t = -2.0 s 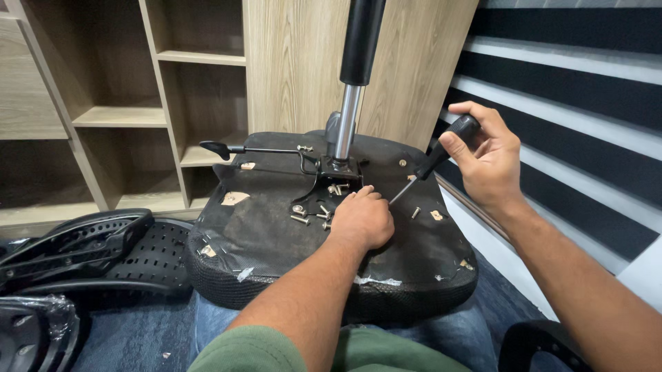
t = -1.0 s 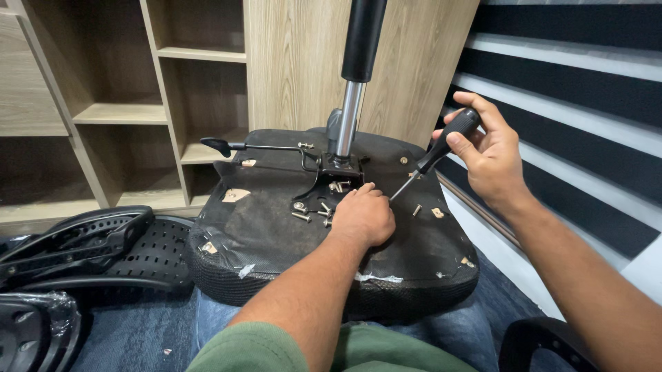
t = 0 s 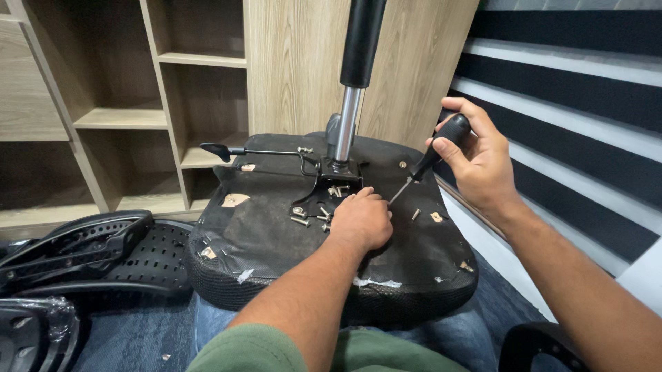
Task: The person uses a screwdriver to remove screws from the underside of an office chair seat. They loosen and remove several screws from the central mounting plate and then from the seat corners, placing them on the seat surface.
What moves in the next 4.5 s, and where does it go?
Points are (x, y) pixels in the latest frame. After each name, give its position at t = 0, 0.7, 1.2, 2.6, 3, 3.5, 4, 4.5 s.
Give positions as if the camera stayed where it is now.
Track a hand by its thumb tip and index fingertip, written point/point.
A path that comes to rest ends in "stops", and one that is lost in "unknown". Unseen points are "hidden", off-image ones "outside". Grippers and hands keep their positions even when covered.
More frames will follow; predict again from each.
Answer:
right hand: (434, 143)/(442, 106) (440, 140)/(446, 94) (432, 143)/(444, 108) (452, 138)/(451, 102) (449, 133)/(447, 103) (442, 133)/(448, 106) stops

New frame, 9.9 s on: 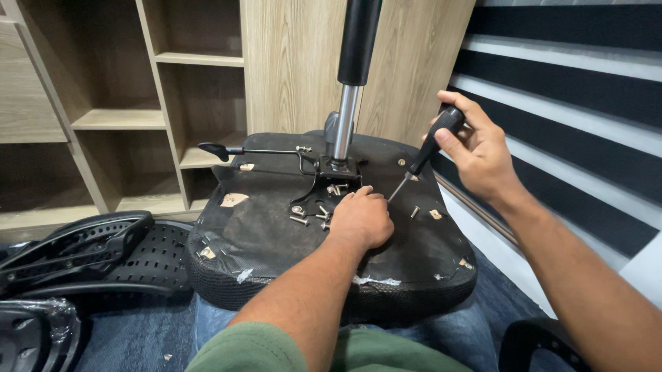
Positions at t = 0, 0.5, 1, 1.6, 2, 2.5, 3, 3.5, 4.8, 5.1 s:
right hand: (437, 135)/(440, 97) (432, 130)/(438, 96) (424, 135)/(439, 100) (433, 139)/(443, 104) (435, 131)/(439, 103) (440, 135)/(442, 101) (435, 137)/(440, 93) (440, 129)/(439, 89) (423, 140)/(431, 100) (428, 136)/(436, 95)

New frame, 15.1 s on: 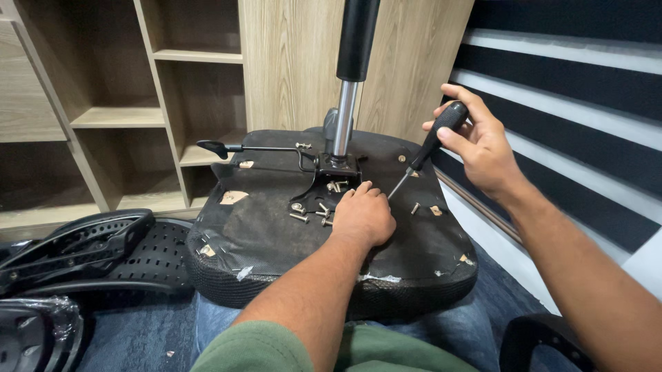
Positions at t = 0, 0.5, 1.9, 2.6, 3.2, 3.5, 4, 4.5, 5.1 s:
right hand: (438, 134)/(442, 89) (429, 139)/(440, 98) (428, 132)/(443, 100) (440, 131)/(447, 97) (438, 128)/(442, 91) (439, 133)/(445, 99) (436, 133)/(450, 112) (440, 132)/(450, 90) (435, 131)/(442, 97)

